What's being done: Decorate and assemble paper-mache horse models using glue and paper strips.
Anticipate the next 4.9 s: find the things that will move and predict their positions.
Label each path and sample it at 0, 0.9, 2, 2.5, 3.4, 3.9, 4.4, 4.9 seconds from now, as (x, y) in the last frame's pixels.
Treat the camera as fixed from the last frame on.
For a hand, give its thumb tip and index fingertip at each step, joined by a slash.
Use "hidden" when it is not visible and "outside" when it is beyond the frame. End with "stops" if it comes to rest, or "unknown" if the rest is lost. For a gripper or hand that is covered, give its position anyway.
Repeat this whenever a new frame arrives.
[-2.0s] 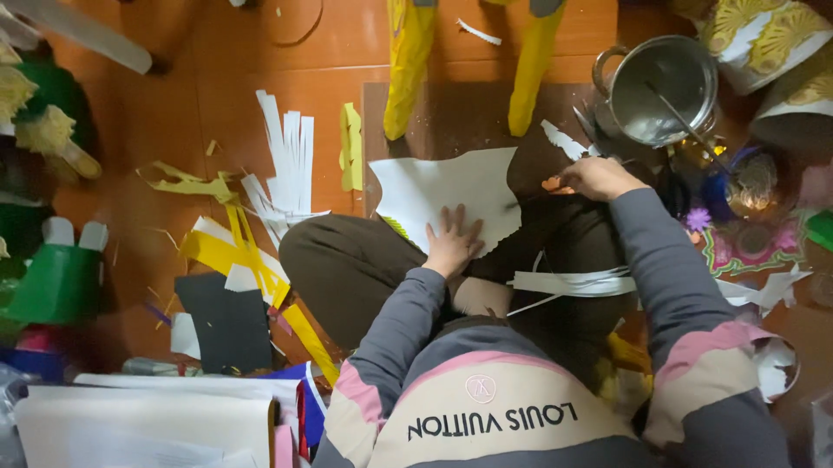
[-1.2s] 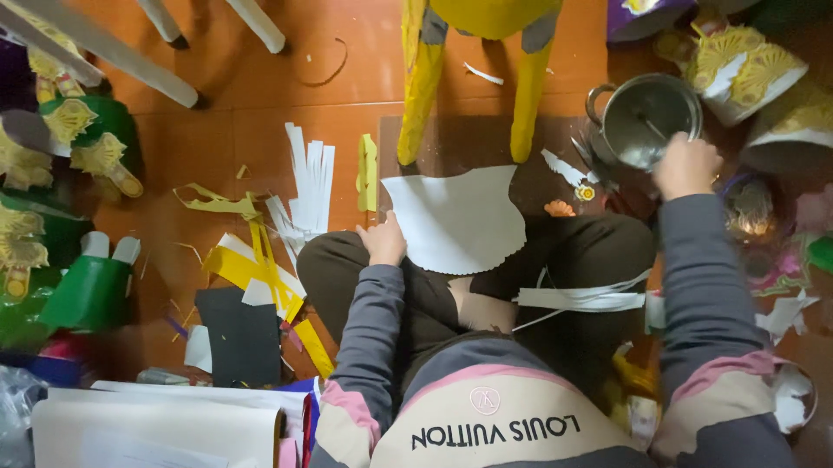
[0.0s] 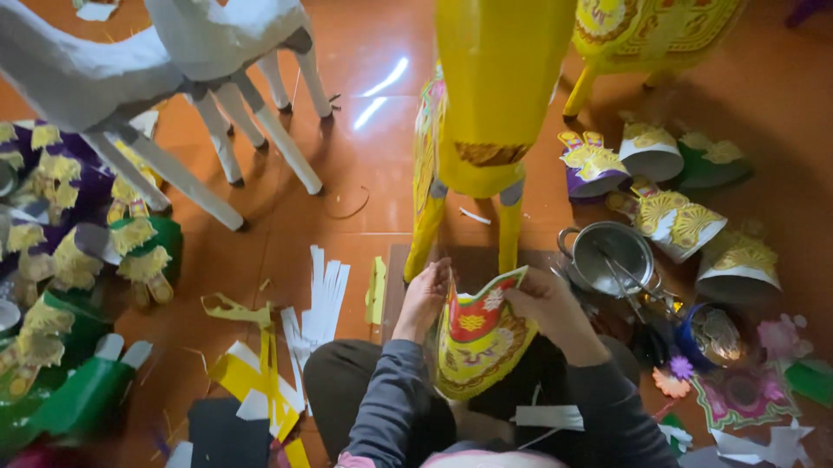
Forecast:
red and yellow patterned paper panel with white back: (479, 338) (476, 225) (478, 302) (496, 307) (475, 296) (473, 311) (473, 287) (479, 241)
left hand: (434, 263)/(445, 258) (404, 161)/(415, 180) (452, 226)/(467, 234) (440, 243)/(452, 249) (377, 193)/(387, 207) (398, 197)/(407, 210) (385, 192)/(394, 207) (392, 171)/(404, 185)
right hand: (500, 291)/(500, 287) (538, 165)/(534, 169) (524, 202)/(517, 209) (554, 206)/(550, 214) (554, 249)/(544, 234) (545, 261)/(540, 265) (552, 250)/(537, 247) (547, 194)/(541, 190)

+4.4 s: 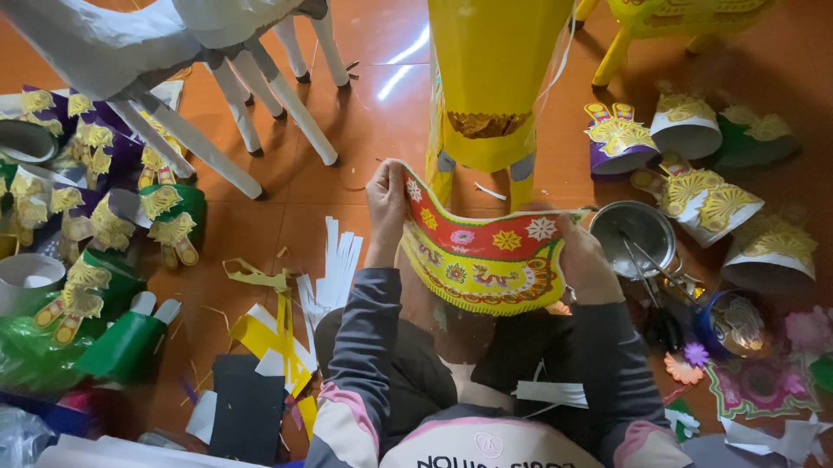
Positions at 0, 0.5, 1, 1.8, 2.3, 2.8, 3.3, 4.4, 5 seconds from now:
yellow paper-mache horse: (487, 104) (487, 104) (487, 104) (487, 104) (487, 104) (487, 104) (487, 104) (481, 111) (465, 120)
red and yellow patterned paper panel with white back: (479, 260) (487, 215) (488, 191) (512, 177) (508, 182) (505, 182) (504, 184) (492, 190) (485, 199)
left hand: (393, 161)/(403, 177) (401, 140)/(413, 154) (417, 103)/(429, 109) (443, 91)/(449, 91) (402, 132)/(408, 128) (385, 145)/(390, 138) (375, 153)/(380, 144) (441, 174)/(440, 160) (483, 192)/(493, 198)
right hand: (562, 225)/(547, 222) (563, 167)/(557, 163) (553, 125)/(550, 127) (552, 98)/(551, 102) (554, 98)/(544, 113) (541, 93)/(535, 102) (537, 90)/(533, 96) (546, 180)/(550, 167) (531, 186)/(539, 172)

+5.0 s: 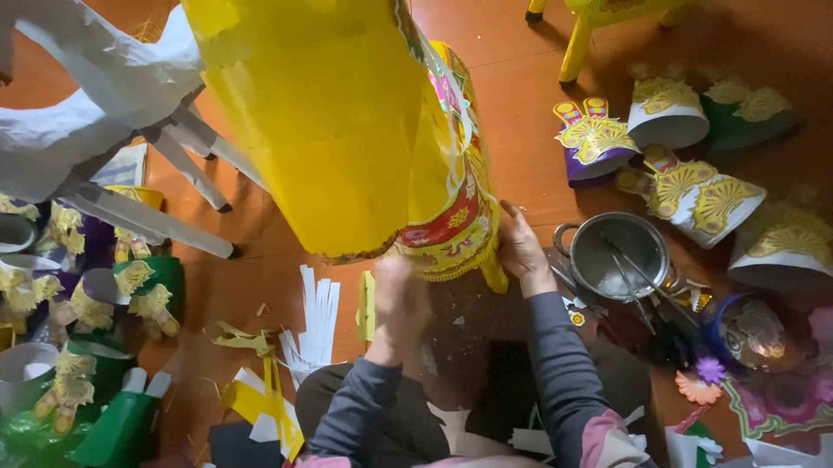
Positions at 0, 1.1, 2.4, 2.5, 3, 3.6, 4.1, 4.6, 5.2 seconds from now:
yellow paper-mache horse: (410, 162) (413, 183) (425, 170) (427, 170) (430, 168) (420, 172) (414, 169) (405, 163) (391, 167)
red and yellow patterned paper panel with white back: (449, 238) (419, 247) (403, 243) (404, 246) (428, 240) (428, 240) (361, 254) (382, 231) (364, 235)
left hand: (419, 266)/(432, 270) (446, 304)/(444, 287) (471, 271)/(470, 257) (472, 271)/(472, 259) (389, 286)/(372, 267) (390, 286)/(374, 257) (376, 251)/(379, 249) (384, 235)/(388, 237) (363, 239)/(372, 246)
right hand: (493, 222)/(504, 200) (491, 238)/(498, 199) (462, 229)/(497, 183) (466, 229)/(503, 184) (482, 259)/(495, 232) (482, 271)/(491, 252) (379, 223)/(416, 187) (368, 196)/(385, 167) (362, 187)/(378, 167)

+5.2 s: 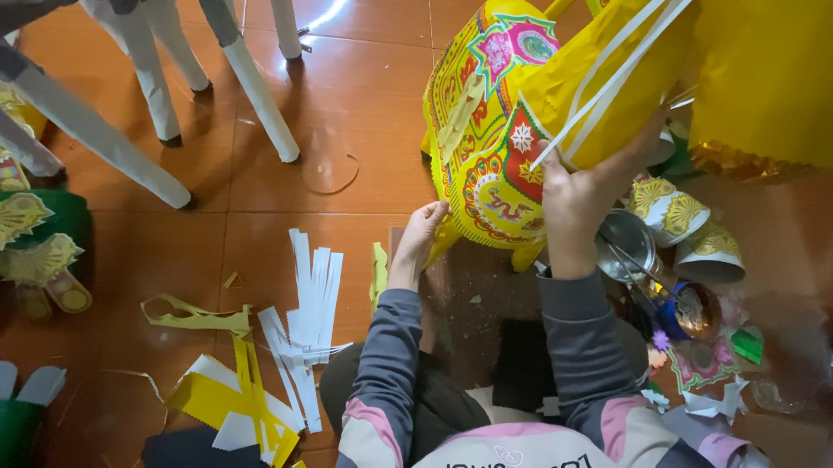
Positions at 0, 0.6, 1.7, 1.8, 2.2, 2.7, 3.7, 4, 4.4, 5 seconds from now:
red and yellow patterned paper panel with white back: (508, 192) (508, 193) (518, 199) (518, 197) (506, 201) (504, 205) (507, 197) (503, 203) (532, 175) (530, 205)
left hand: (447, 201)/(448, 211) (461, 209)/(455, 215) (439, 217)/(431, 212) (440, 217)/(432, 212) (443, 214)/(434, 211) (445, 214)/(437, 211) (444, 217)/(436, 213) (444, 217)/(436, 213) (445, 217)/(438, 212) (444, 244)/(441, 219)
right hand: (540, 136)/(660, 110) (552, 137)/(669, 111) (580, 237)/(582, 238) (584, 245)/(585, 236) (476, 200)/(450, 181) (480, 161)/(477, 148) (484, 211)/(482, 167) (487, 173)/(492, 137) (474, 206)/(468, 190) (550, 257)/(561, 245)

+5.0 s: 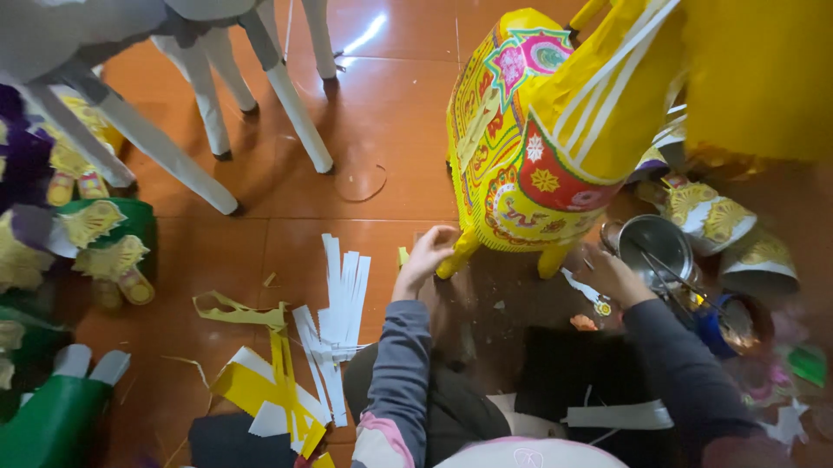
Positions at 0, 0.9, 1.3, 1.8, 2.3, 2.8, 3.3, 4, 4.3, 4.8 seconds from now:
yellow paper-mache horse: (544, 137) (554, 144) (640, 148) (623, 153) (633, 142) (555, 153) (545, 163) (565, 145) stops
red and yellow patterned paper panel with white back: (540, 205) (540, 205) (540, 205) (540, 205) (571, 216) stops
thin dark glue stick: (666, 289) (666, 289) (666, 289) (666, 289) (666, 289) (666, 289) (666, 289) (658, 269) (644, 268) (666, 273)
left hand: (458, 253)/(456, 229) (503, 225)/(463, 191) (615, 140)/(608, 140) (577, 159)/(558, 123) (555, 184)/(534, 156) (474, 257)/(463, 226) (459, 265)/(454, 240) (451, 305)/(437, 293) (457, 315)/(450, 306) (486, 291)/(486, 280)
right hand: (566, 268)/(579, 256) (617, 222)/(615, 207) (742, 114)/(818, 45) (700, 171)/(731, 127) (679, 200)/(652, 169) (568, 267)/(581, 242) (551, 265)/(563, 248) (635, 277)/(638, 276) (656, 283)/(648, 281) (678, 290)/(665, 277)

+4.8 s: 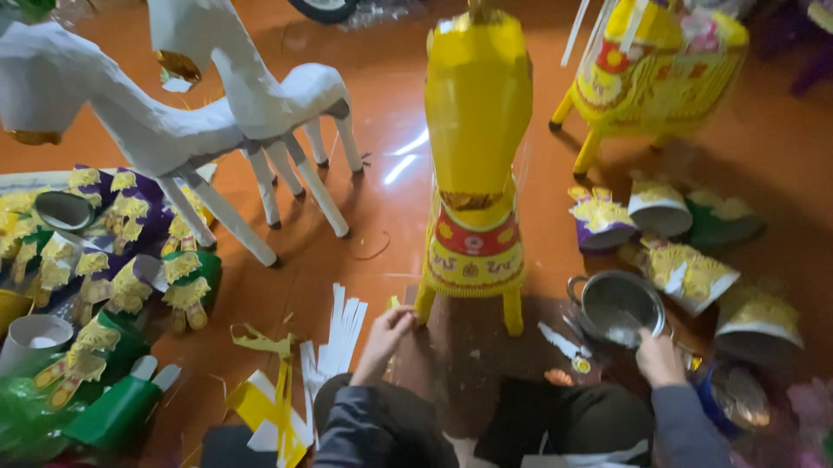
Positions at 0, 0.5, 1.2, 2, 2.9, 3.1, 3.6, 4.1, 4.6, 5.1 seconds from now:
yellow paper-mache horse: (475, 195) (475, 201) (478, 196) (473, 197) (473, 198) (470, 199) (479, 215) (511, 198) (487, 195) (476, 197)
thin dark glue stick: (642, 331) (632, 220) (558, 171) (514, 83) (506, 81) (498, 100) (592, 263) (631, 329) (575, 261) (459, 235)
left hand: (413, 316)/(418, 309) (445, 179)/(464, 154) (460, 177)/(470, 158) (456, 175)/(467, 154) (465, 179)/(474, 160) (463, 179)/(469, 155) (472, 202)/(489, 186) (440, 234)/(456, 208) (408, 183)/(454, 180) (414, 175)/(472, 165)
right hand: (643, 345)/(633, 333) (649, 277)/(640, 261) (584, 208)/(580, 194) (615, 113)/(588, 91) (622, 96)/(618, 73) (583, 137)/(601, 101) (719, 196)/(709, 213) (632, 342)/(628, 346) (579, 315)/(571, 299) (468, 294)/(456, 281)

